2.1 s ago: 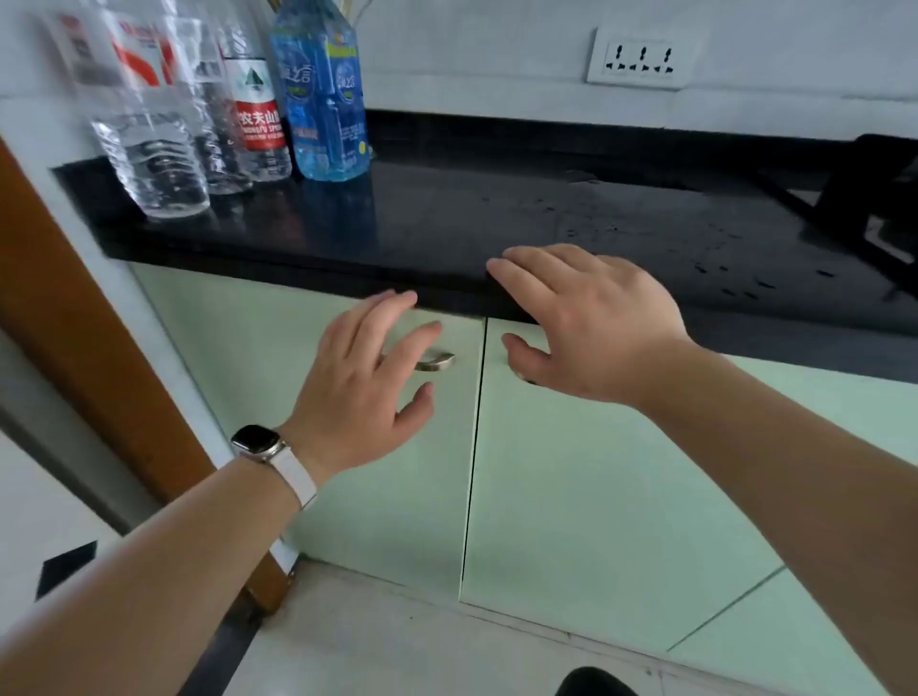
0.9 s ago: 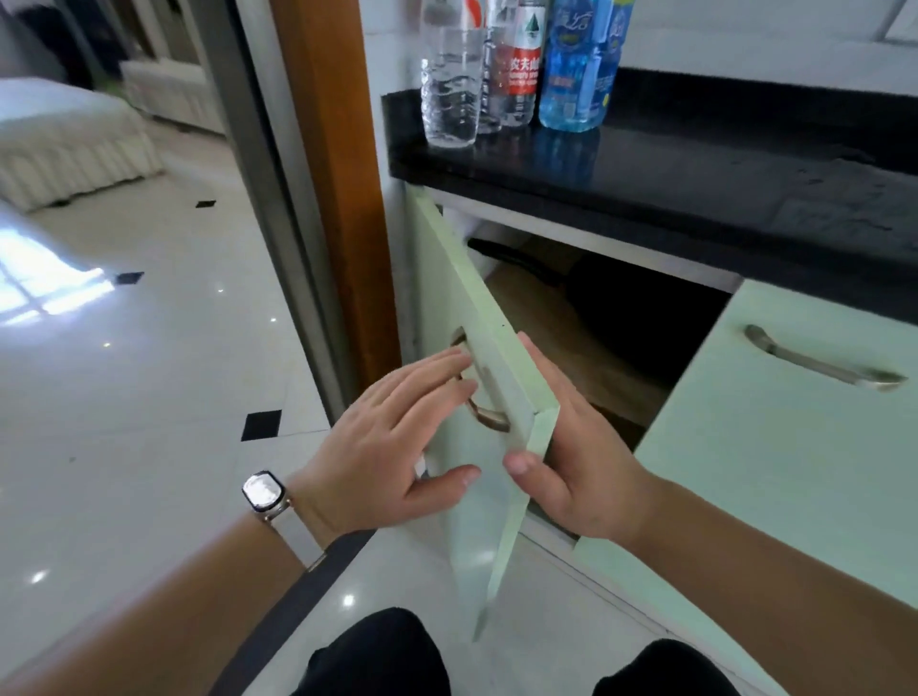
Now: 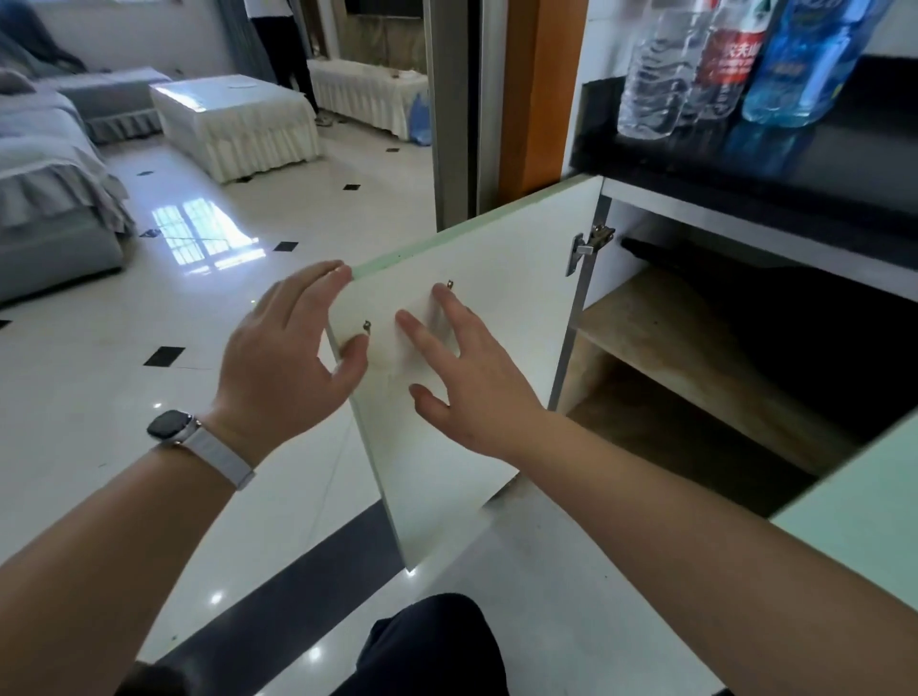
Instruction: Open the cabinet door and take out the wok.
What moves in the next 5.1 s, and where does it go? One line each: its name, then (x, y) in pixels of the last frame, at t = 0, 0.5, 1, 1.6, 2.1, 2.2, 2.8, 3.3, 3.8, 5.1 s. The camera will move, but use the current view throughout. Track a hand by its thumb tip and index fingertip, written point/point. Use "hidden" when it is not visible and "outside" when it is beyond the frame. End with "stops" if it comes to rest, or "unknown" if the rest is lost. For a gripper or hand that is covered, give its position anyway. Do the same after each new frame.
light green cabinet door: (466, 366) (481, 352) stops
black wok: (796, 337) (796, 337) (796, 337) (796, 337) (809, 332) (812, 331) (827, 325) (802, 325) (776, 338) (776, 345)
left hand: (353, 327)/(332, 269) (400, 317)/(405, 265) (587, 359)/(610, 319) (673, 321)/(685, 287) unknown
right hand: (416, 387)/(407, 316) (520, 350)/(509, 290) (842, 286)/(822, 208) (889, 292)/(846, 218) unknown

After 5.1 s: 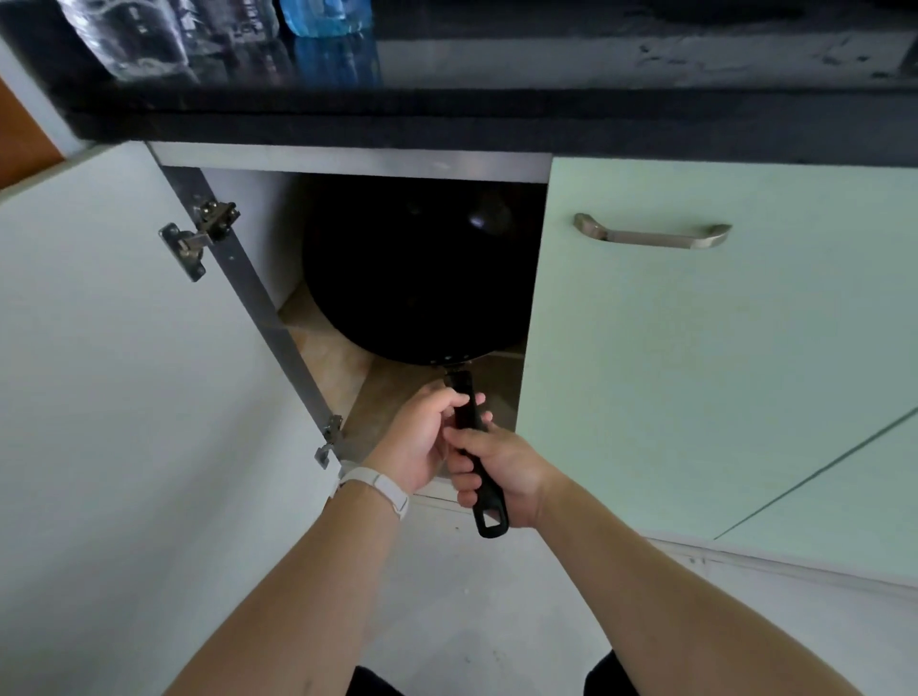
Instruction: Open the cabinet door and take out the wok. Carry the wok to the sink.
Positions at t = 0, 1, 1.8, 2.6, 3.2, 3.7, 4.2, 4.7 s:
black wok: (427, 265) (347, 299) hidden hidden hidden hidden hidden hidden
left hand: (464, 401)/(466, 391) (485, 495)/(494, 479) unknown
right hand: (442, 436)/(453, 441) (479, 619)/(489, 601) unknown

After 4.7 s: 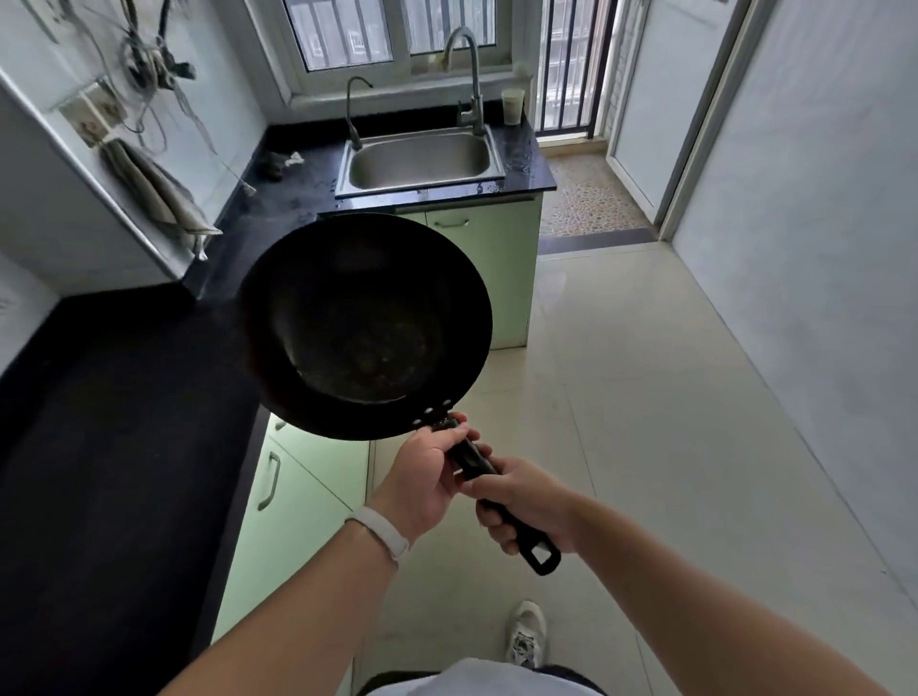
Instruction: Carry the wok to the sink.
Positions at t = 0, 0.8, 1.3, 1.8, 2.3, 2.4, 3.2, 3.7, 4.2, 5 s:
black wok: (366, 326) (404, 169) (402, 122) (416, 97) (423, 98) (425, 98) (417, 129) (424, 137) (436, 142) (447, 145)
left hand: (466, 429)/(468, 423) (468, 242)/(470, 237) (456, 185)/(457, 180) (462, 150)/(461, 144) (468, 140)/(470, 135) (468, 138)/(472, 133) (455, 153)/(455, 148) (461, 155)/(464, 160) (472, 159)/(473, 166) (456, 127)/(454, 130)
right hand: (463, 491)/(465, 487) (462, 262)/(465, 264) (447, 195)/(448, 197) (457, 157)/(459, 157) (468, 145)/(469, 146) (468, 144)/(469, 145) (447, 154)/(446, 161) (454, 157)/(452, 162) (468, 161)/(469, 163) (483, 158)/(489, 160)

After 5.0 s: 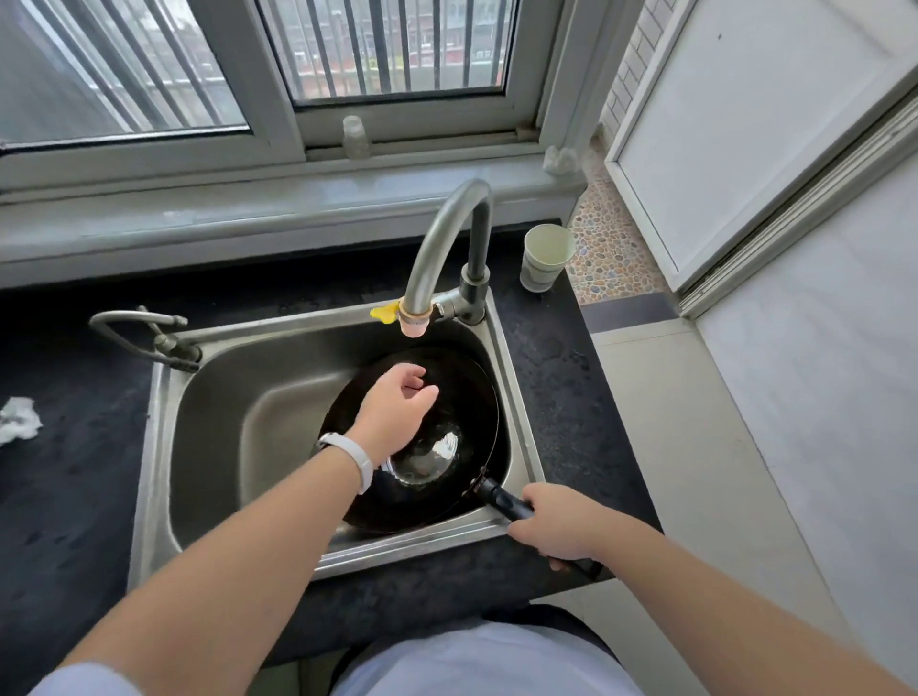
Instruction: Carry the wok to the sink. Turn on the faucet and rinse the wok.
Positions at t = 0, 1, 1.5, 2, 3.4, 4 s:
left hand: (433, 388)/(425, 373) (435, 322)/(441, 316) (430, 322)/(436, 318) (427, 323)/(432, 321) (424, 320)/(432, 314) (431, 315)/(436, 312)
right hand: (515, 525)/(527, 524) (515, 516)/(524, 508) (517, 514)/(522, 506) (514, 512)/(522, 506) (514, 512)/(518, 503) (514, 513)/(517, 497)

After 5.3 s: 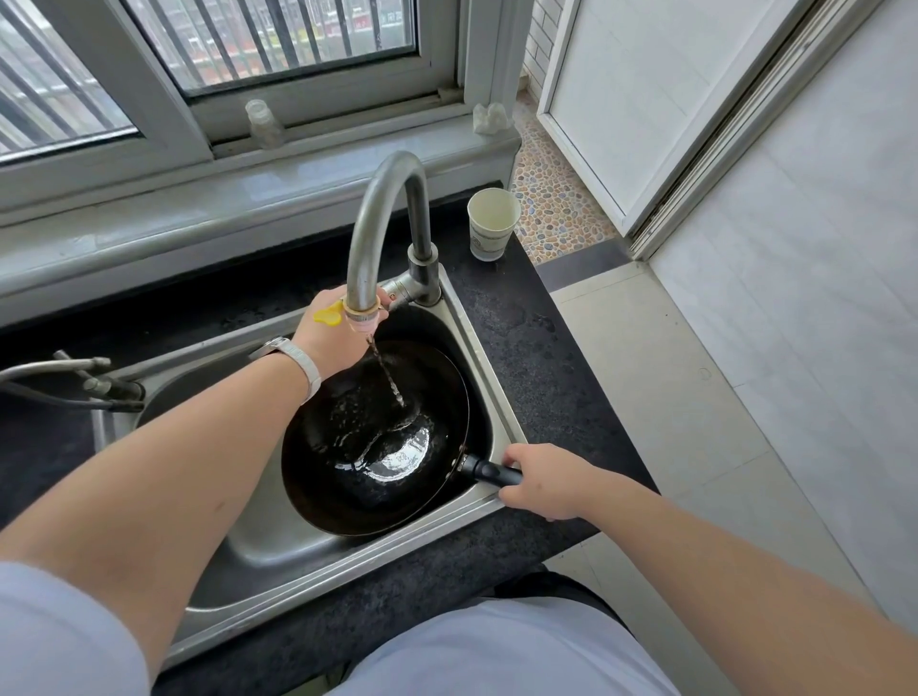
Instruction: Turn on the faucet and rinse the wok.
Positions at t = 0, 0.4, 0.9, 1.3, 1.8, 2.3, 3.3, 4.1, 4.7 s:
black wok: (376, 436) (375, 437) (379, 442) (374, 443) (378, 444) (321, 462) (317, 465) (288, 462) (249, 398)
left hand: (380, 310)/(388, 305) (380, 313)/(384, 304) (359, 388)/(355, 364) (441, 484)/(441, 481) (492, 479)/(497, 490) (472, 499)/(471, 484) (456, 493)/(444, 489) (457, 502)/(437, 495) (443, 457)/(423, 435)
right hand: (504, 489)/(506, 477) (504, 490)/(505, 478) (505, 496)/(503, 491) (504, 497)/(502, 493) (503, 506)/(505, 506) (480, 520)/(479, 522) (473, 527)/(466, 534) (482, 540)/(460, 534) (465, 490)/(426, 460)

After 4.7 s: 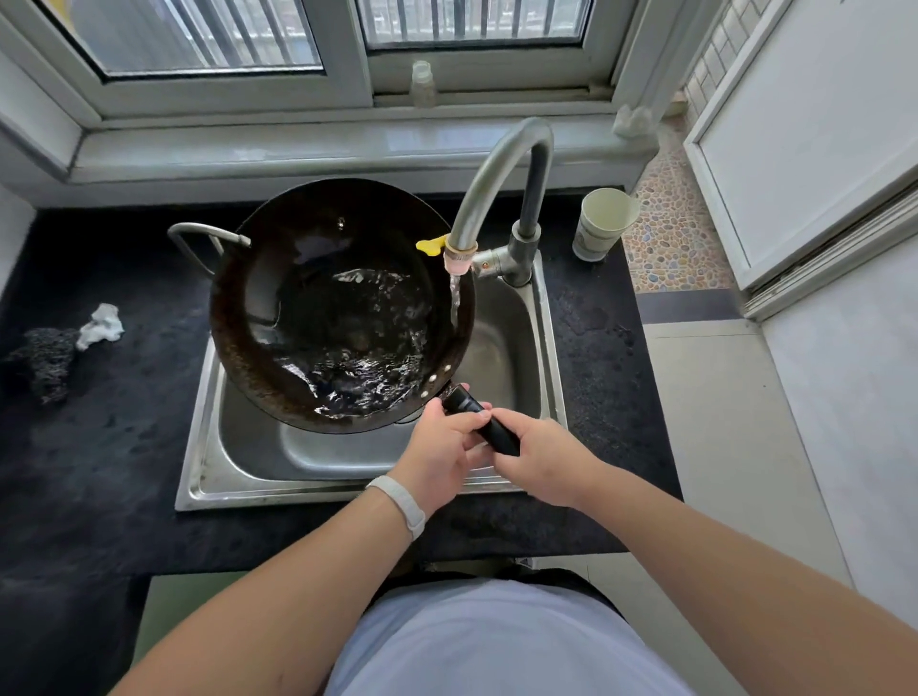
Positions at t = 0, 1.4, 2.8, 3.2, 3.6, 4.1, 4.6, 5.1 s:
black wok: (341, 307) (361, 292) (426, 382) (430, 390) (433, 389) (390, 387) (355, 398) (364, 411)
left hand: (486, 418)/(474, 394) (502, 401)/(495, 374) (496, 506)/(503, 493) (492, 510)/(501, 493) (504, 507)/(515, 497) (473, 485)/(469, 472) (452, 472)/(439, 474) (468, 464)/(458, 472)
right hand: (497, 454)/(470, 416) (511, 441)/(491, 408) (490, 542)/(477, 530) (485, 544)/(476, 525) (496, 544)/(488, 525) (466, 524)/(457, 521) (449, 515)/(441, 510) (471, 496)/(482, 495)

